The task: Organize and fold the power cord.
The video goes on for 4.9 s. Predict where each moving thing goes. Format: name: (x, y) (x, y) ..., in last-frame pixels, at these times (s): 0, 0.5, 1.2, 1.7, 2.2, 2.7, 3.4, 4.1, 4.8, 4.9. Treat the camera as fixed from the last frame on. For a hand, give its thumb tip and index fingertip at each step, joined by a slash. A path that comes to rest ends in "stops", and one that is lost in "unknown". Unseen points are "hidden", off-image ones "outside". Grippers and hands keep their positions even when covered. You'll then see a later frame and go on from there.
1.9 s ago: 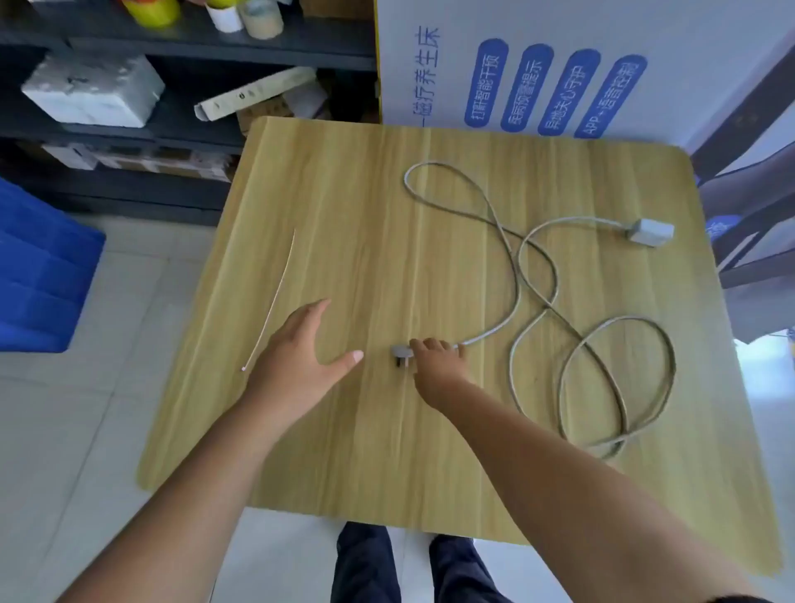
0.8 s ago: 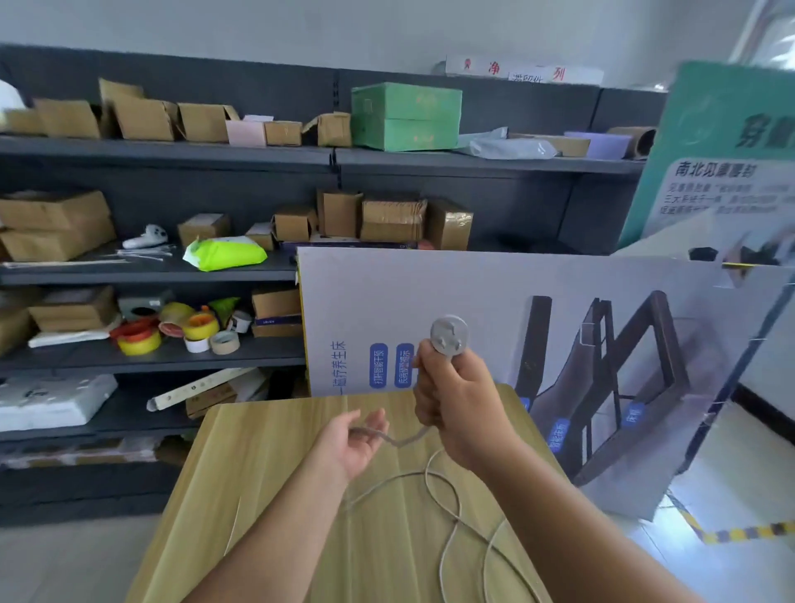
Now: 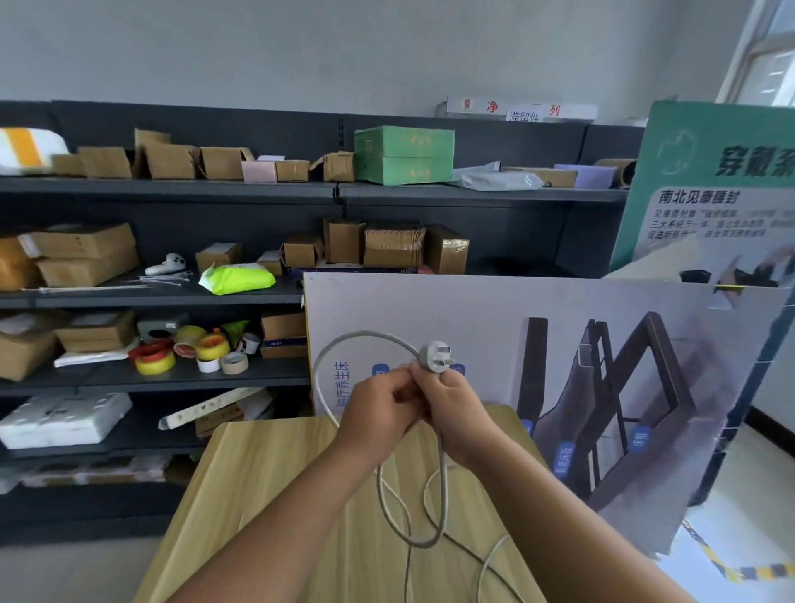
grey power cord with plug and socket: (437, 460) (451, 429) (445, 424) (462, 417) (499, 402) (467, 424) (472, 417) (455, 425) (488, 391) (500, 390)
left hand: (430, 398)/(438, 387) (352, 416)/(345, 396) (423, 355)/(422, 344) (420, 479)/(421, 513) (400, 492)/(405, 481) (436, 374)/(446, 350) (389, 425)/(395, 389) (446, 352)/(422, 383) (378, 464)/(383, 466) (334, 445)/(344, 443)
right hand: (410, 365)/(393, 381) (429, 334)/(429, 363) (417, 383)/(419, 406) (457, 307)/(457, 340) (489, 300)/(490, 332) (461, 347)/(441, 363) (450, 354)/(472, 370) (431, 385)/(431, 399) (472, 318)/(481, 348) (479, 332)/(490, 362)

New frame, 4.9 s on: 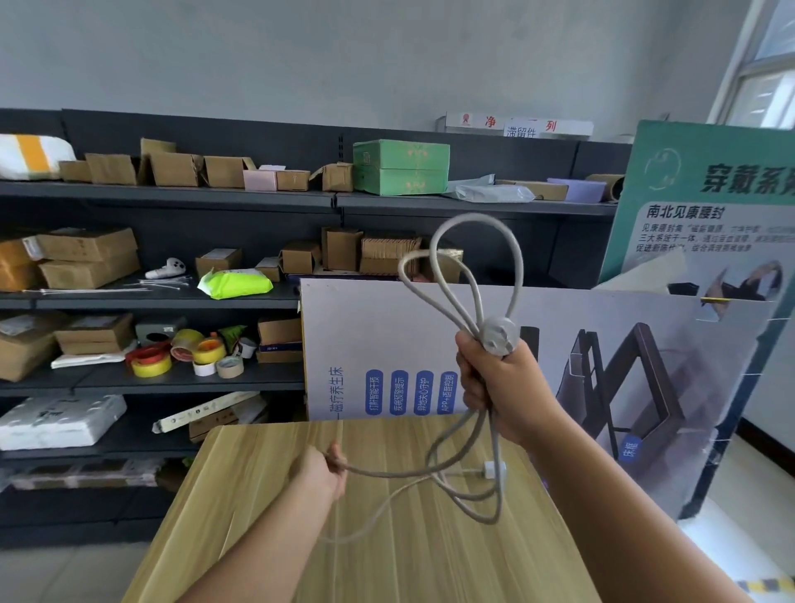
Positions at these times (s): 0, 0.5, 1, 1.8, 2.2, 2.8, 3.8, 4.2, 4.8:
grey power cord with plug and socket: (482, 392) (437, 410) (453, 418) (445, 428) (471, 403) (516, 425) (460, 417) (440, 429) (368, 480)
left hand: (324, 445)/(334, 443) (428, 370)/(439, 364) (391, 400)/(385, 372) (436, 348)/(426, 341) (405, 492)/(394, 565) (342, 415)/(353, 414) (450, 425)/(453, 406) (427, 464)/(440, 442) (386, 502)/(385, 497)
right hand: (459, 334)/(468, 362) (434, 364)/(418, 381) (422, 389)/(431, 391) (414, 410)/(419, 405) (445, 358)/(456, 379) (477, 400)/(499, 412) (451, 363)/(458, 376) (426, 392)/(426, 396) (353, 439)/(352, 456)

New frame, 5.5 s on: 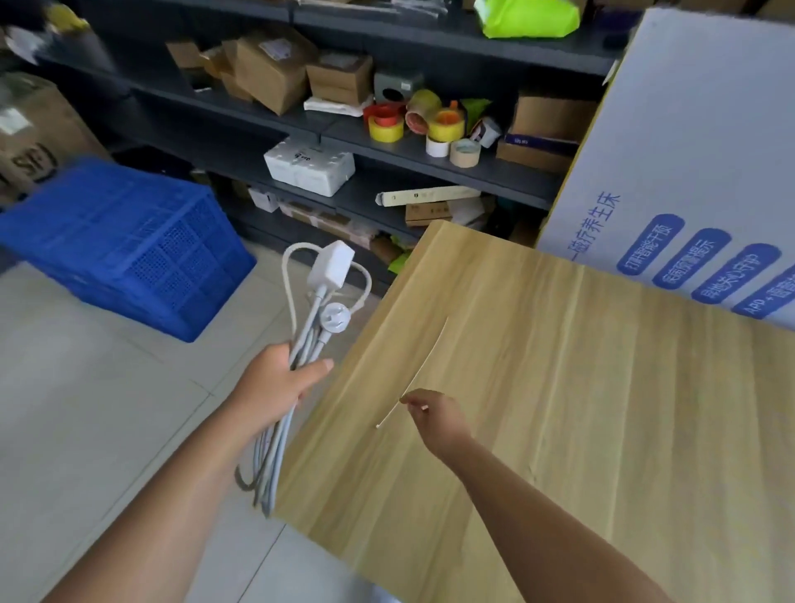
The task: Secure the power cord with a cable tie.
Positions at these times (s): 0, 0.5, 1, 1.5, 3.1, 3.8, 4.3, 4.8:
grey power cord with plug and socket: (298, 367) (290, 384) (412, 366) outside hidden outside outside hidden
white cable tie: (417, 373) (438, 414) (529, 438) hidden hidden outside outside hidden
left hand: (330, 359)/(307, 376) (317, 382)/(295, 394) (442, 373)/(419, 379) outside unknown
right hand: (413, 406)/(398, 402) (399, 439)/(395, 426) (473, 361)/(460, 348) outside unknown

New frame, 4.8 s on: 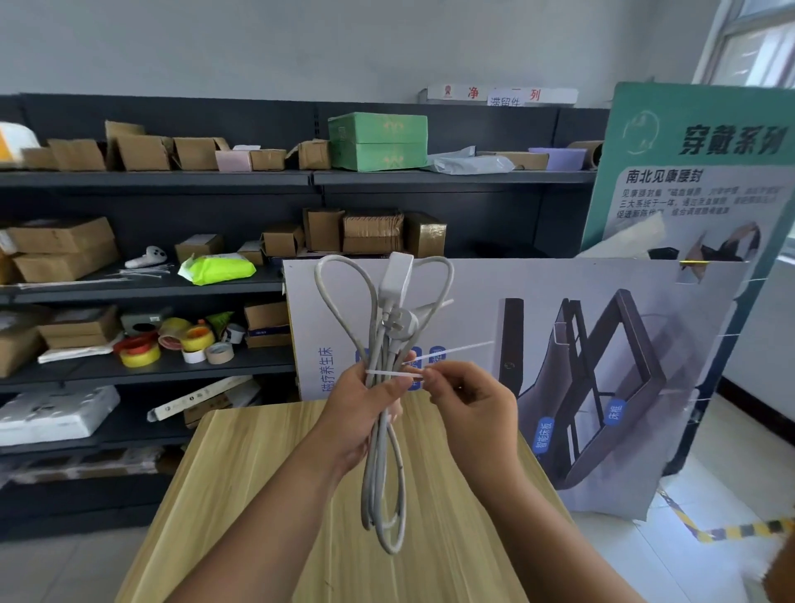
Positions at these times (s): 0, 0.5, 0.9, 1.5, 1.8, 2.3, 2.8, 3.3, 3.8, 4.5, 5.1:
grey power cord with plug and socket: (381, 385) (372, 386) (370, 384) (350, 387) (344, 380) (351, 381) (354, 383) (356, 388) (367, 381) stops
white cable tie: (410, 373) (400, 348) (399, 347) (391, 350) (378, 348) (377, 348) (383, 350) (387, 353) (397, 349) (401, 351) (400, 356)
left hand: (413, 375)/(417, 360) (406, 376)/(403, 355) (405, 380)/(401, 358) (395, 389)/(388, 359) (379, 367)/(373, 346) (381, 362)/(377, 339) (390, 366)/(384, 341) (392, 373)/(391, 347) (400, 366)/(394, 342) (406, 366)/(403, 343) (404, 369)/(396, 348)
right hand: (425, 374)/(426, 369) (421, 374)/(437, 362) (421, 372)/(432, 370) (466, 328)/(438, 316) (423, 348)/(412, 349) (421, 354)/(413, 355) (427, 358)/(417, 358) (428, 359)/(418, 361) (437, 362)/(428, 364) (442, 368)/(433, 361) (438, 375)/(433, 371)

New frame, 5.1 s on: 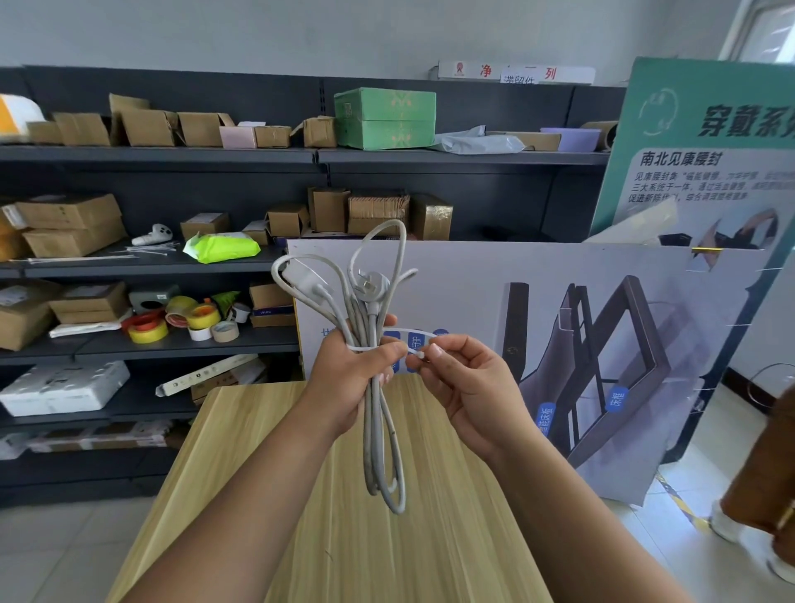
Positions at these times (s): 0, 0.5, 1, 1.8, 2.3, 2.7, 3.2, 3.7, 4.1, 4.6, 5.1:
grey power cord with plug and socket: (368, 357) (371, 356) (364, 351) (344, 347) (363, 356) (363, 349) (390, 350) (362, 342) (378, 346) (374, 343) (383, 381)
white cable tie: (397, 331) (403, 331) (400, 329) (390, 342) (418, 350) (417, 348) (436, 346) (445, 345) (465, 340) (353, 425) (361, 463)
left hand: (402, 344)/(395, 323) (406, 348)/(395, 328) (399, 344)/(384, 323) (386, 335)/(366, 322) (407, 347)/(385, 319) (406, 344)/(387, 334) (425, 349)/(410, 329) (390, 333)/(382, 322) (402, 340)/(398, 331) (389, 336)/(380, 313) (294, 349)/(348, 361)
right hand: (434, 349)/(430, 346) (410, 358)/(411, 342) (422, 351)/(429, 356) (431, 362)/(433, 374) (415, 349)/(413, 359) (431, 354)/(427, 364) (437, 343)/(433, 354) (474, 343)/(470, 357) (497, 332)/(491, 343) (436, 390)/(431, 390) (484, 360)/(472, 358)

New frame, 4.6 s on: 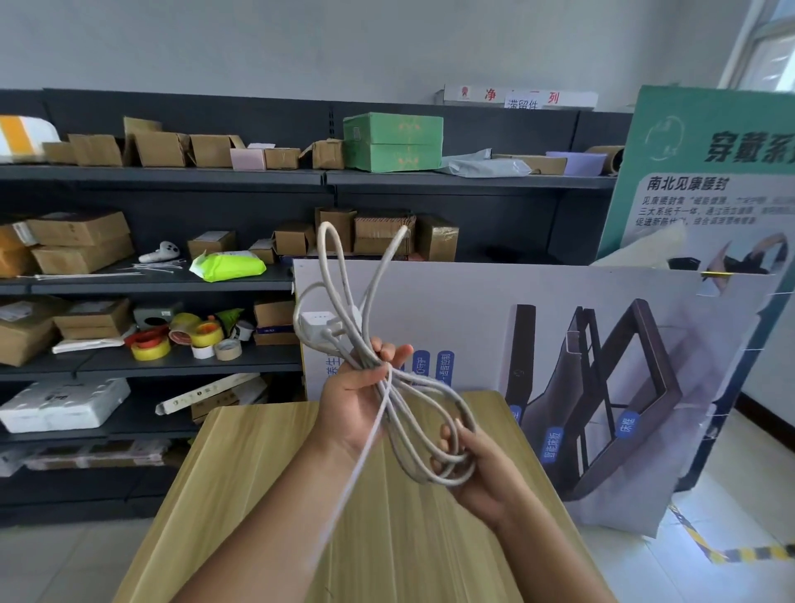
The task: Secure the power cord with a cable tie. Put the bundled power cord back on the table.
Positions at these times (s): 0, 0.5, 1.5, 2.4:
grey power cord with plug and socket: (383, 375) (390, 412) (380, 500) outside
white cable tie: (360, 466) (366, 501) (388, 587) outside
left hand: (399, 372)/(389, 346) (298, 378)/(354, 390) (278, 468)/(298, 463) outside
right hand: (446, 425)/(440, 425) (495, 393)/(483, 390) (469, 478)/(463, 474) outside/(458, 598)

